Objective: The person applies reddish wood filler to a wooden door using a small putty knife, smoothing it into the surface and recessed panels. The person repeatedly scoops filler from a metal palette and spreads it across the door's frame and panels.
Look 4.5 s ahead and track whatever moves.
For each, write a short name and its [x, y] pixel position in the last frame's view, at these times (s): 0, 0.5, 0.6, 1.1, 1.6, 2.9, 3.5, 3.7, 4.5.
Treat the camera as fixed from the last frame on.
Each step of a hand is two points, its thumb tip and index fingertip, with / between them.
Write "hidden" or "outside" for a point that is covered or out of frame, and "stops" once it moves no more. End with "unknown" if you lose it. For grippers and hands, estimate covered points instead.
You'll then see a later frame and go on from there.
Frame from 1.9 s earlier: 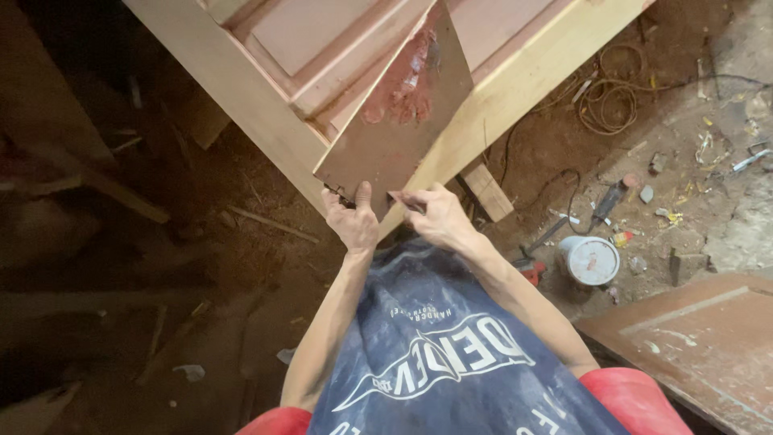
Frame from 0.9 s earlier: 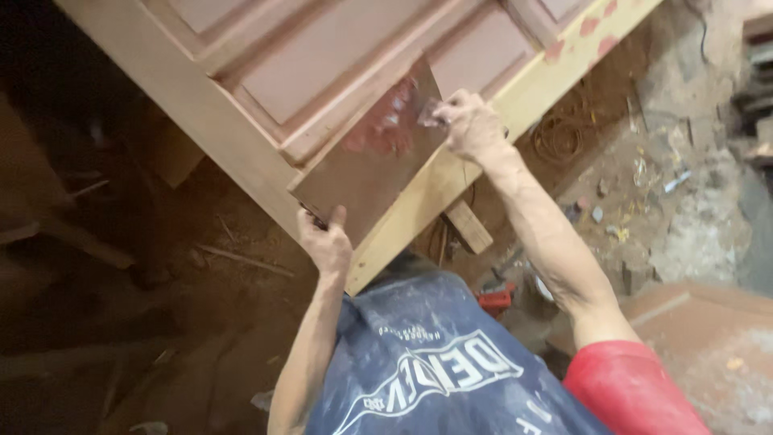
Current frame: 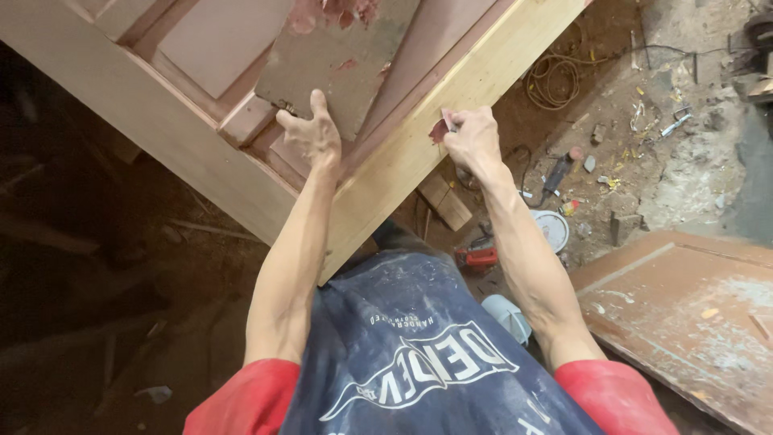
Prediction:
rectangular metal palette with filler: [341, 42] [336, 40] [331, 34] [332, 35] [335, 24] [335, 34] [336, 27] [332, 34] [336, 39]
small putty knife: [449, 123] [445, 142] [437, 142] [437, 129] [465, 102] [459, 101] [452, 111] [404, 147] [463, 140]
right hand: [450, 128]/[445, 121] [450, 168]/[436, 144] [450, 169]/[441, 145] [443, 136]/[437, 129] [482, 124]/[465, 102] [466, 114]/[459, 94] [450, 96]/[440, 118] [408, 156]/[404, 159] [458, 150]/[457, 135]

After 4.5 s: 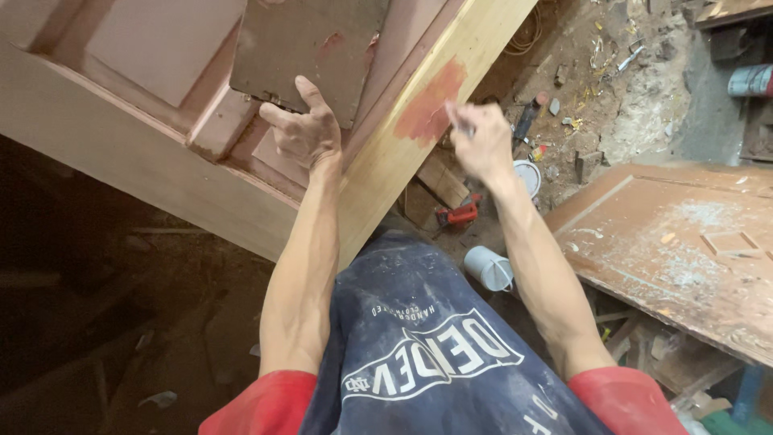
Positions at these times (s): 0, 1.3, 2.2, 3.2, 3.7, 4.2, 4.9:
rectangular metal palette with filler: [312, 24] outside outside outside [243, 82] [209, 219] [203, 207]
small putty knife: [458, 118] [453, 122] [486, 57] [414, 127] [374, 144] [337, 203] [319, 212]
left hand: [302, 80]/[278, 100] [295, 77]/[273, 104] [299, 79]/[278, 106] [308, 49]/[287, 77] [205, 112]/[180, 122] [204, 276]/[197, 271] [215, 250]/[201, 248]
right hand: [453, 130]/[451, 114] [455, 129]/[450, 122] [487, 71]/[475, 52] [420, 131]/[419, 135] [384, 157]/[371, 137] [353, 221]/[338, 207] [326, 218]/[316, 207]

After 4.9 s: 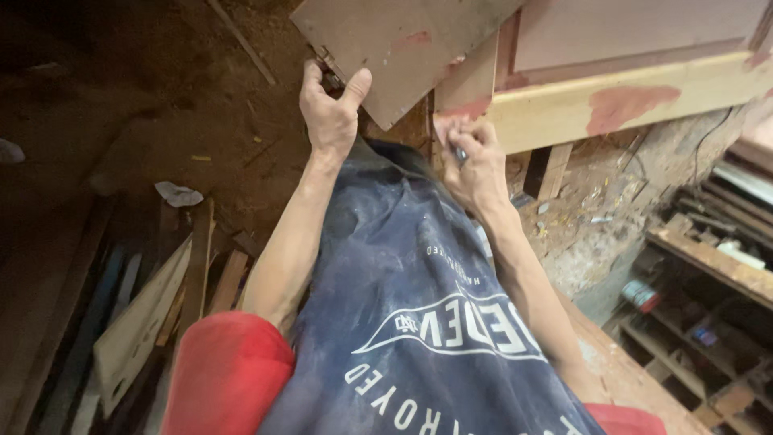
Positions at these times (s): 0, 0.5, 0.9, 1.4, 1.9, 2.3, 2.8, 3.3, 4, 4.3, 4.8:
rectangular metal palette with filler: [405, 27] [407, 17] [408, 2] [409, 9] [400, 9] outside outside outside outside outside outside
small putty knife: [452, 137] [465, 116] [482, 105] [495, 47] outside outside [472, 94] [466, 93] [458, 94] [436, 109] [490, 77]
left hand: [367, 70]/[345, 53] [370, 74]/[349, 60] [363, 75]/[341, 64] [364, 91]/[328, 77] [348, 86]/[307, 62] [335, 33]/[302, 9] outside outside outside outside outside
right hand: [451, 146]/[454, 131] [463, 133]/[468, 112] [476, 123]/[482, 101] [500, 69]/[498, 43] outside outside [461, 117]/[475, 93] [460, 94]/[464, 86] [449, 108]/[459, 90] [429, 123]/[438, 106] [485, 88]/[495, 72]

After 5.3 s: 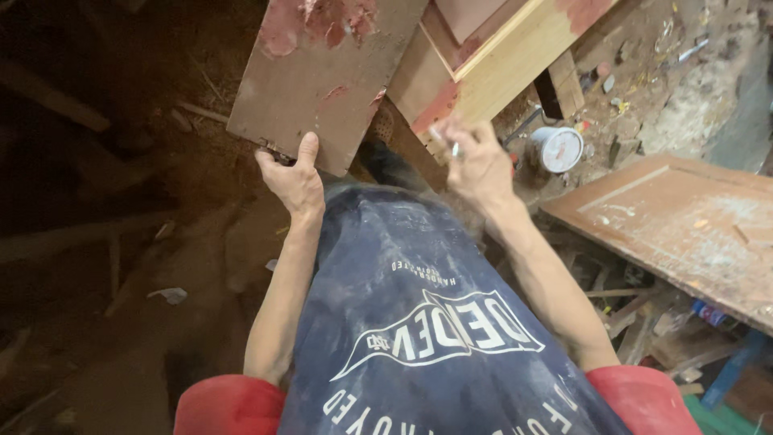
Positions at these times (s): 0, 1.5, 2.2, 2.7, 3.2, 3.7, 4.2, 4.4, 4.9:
rectangular metal palette with filler: [324, 66] [312, 69] [305, 69] [304, 78] [299, 76] [300, 70] [299, 66] [299, 50] [322, 21]
small putty knife: [447, 138] [410, 124] [438, 99] [405, 129] [423, 131] [400, 113] [388, 101] [389, 141] [443, 151]
left hand: [311, 132]/[282, 131] [312, 141]/[287, 146] [306, 139]/[279, 143] [306, 141]/[279, 149] [306, 141]/[280, 150] [304, 136]/[277, 144] [304, 136]/[278, 144] [303, 133]/[275, 141] [302, 142]/[281, 134]
right hand: [449, 152]/[446, 137] [412, 142]/[411, 128] [437, 110]/[444, 90] [418, 149]/[411, 129] [417, 134]/[418, 125] [406, 127]/[398, 112] [385, 113]/[381, 101] [392, 151]/[382, 141] [432, 167]/[454, 140]

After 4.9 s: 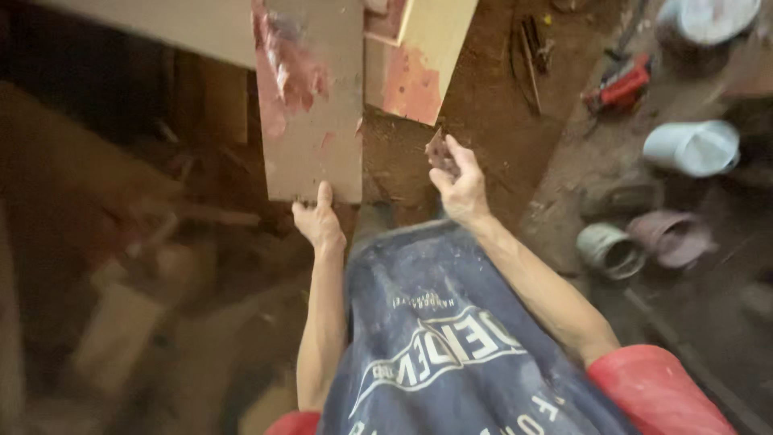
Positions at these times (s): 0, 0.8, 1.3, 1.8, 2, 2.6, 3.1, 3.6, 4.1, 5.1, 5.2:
rectangular metal palette with filler: [310, 94] [326, 97] [355, 114] [361, 129] [357, 128] [324, 128] [316, 122] [303, 118] [304, 123] [276, 109] [276, 113]
small putty knife: [441, 153] [413, 125] [434, 167] [470, 161] [478, 168] [366, 124] [363, 104] [349, 90] [325, 150] [312, 138] [304, 135]
left hand: [327, 189]/[313, 188] [326, 190]/[315, 190] [335, 197]/[319, 191] [345, 200]/[334, 199] [341, 193]/[339, 192] [329, 186]/[321, 178] [332, 185]/[319, 180] [309, 188]/[294, 178] [276, 184]/[264, 167] [248, 167]/[242, 149] [244, 170]/[239, 152]
right hand: [434, 172]/[449, 139] [405, 125]/[436, 118] [426, 182]/[440, 162] [482, 185]/[473, 158] [478, 176]/[465, 166] [381, 139]/[371, 116] [376, 114]/[370, 107] [362, 102]/[345, 82] [329, 162]/[326, 143] [310, 155]/[312, 136] [304, 154]/[307, 140]

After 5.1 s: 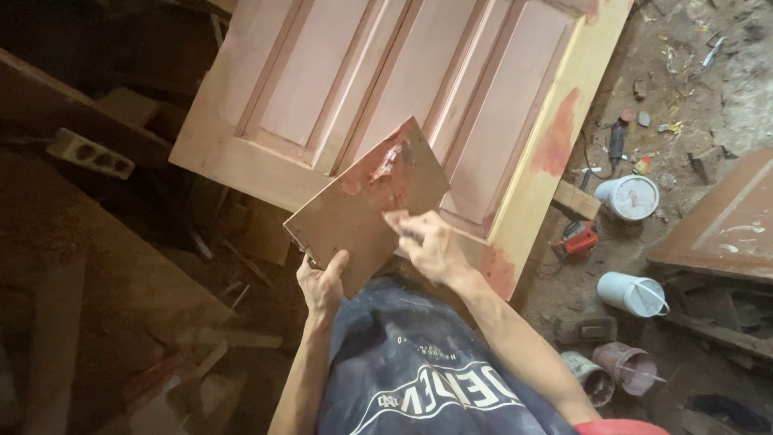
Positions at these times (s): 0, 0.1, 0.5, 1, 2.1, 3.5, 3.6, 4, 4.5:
rectangular metal palette with filler: [367, 203] [366, 207] [310, 180] [257, 149] [253, 145] [277, 172] [275, 170] [238, 136] [233, 128]
small putty knife: [402, 225] [391, 223] [413, 226] [341, 201] [324, 193] [360, 233] [361, 233] [293, 160] [238, 111]
left hand: [343, 254]/[335, 238] [339, 257]/[331, 241] [284, 241]/[276, 228] [255, 175]/[252, 173] [248, 176]/[240, 179] [258, 179]/[251, 187] [260, 184]/[253, 188] [260, 180]/[248, 188] [253, 181]/[242, 185]
right hand: [403, 239]/[401, 223] [394, 239]/[392, 227] [410, 237]/[401, 222] [355, 214]/[342, 196] [334, 204]/[321, 193] [359, 238]/[350, 233] [364, 239]/[353, 230] [308, 175]/[293, 156] [257, 125]/[243, 114]

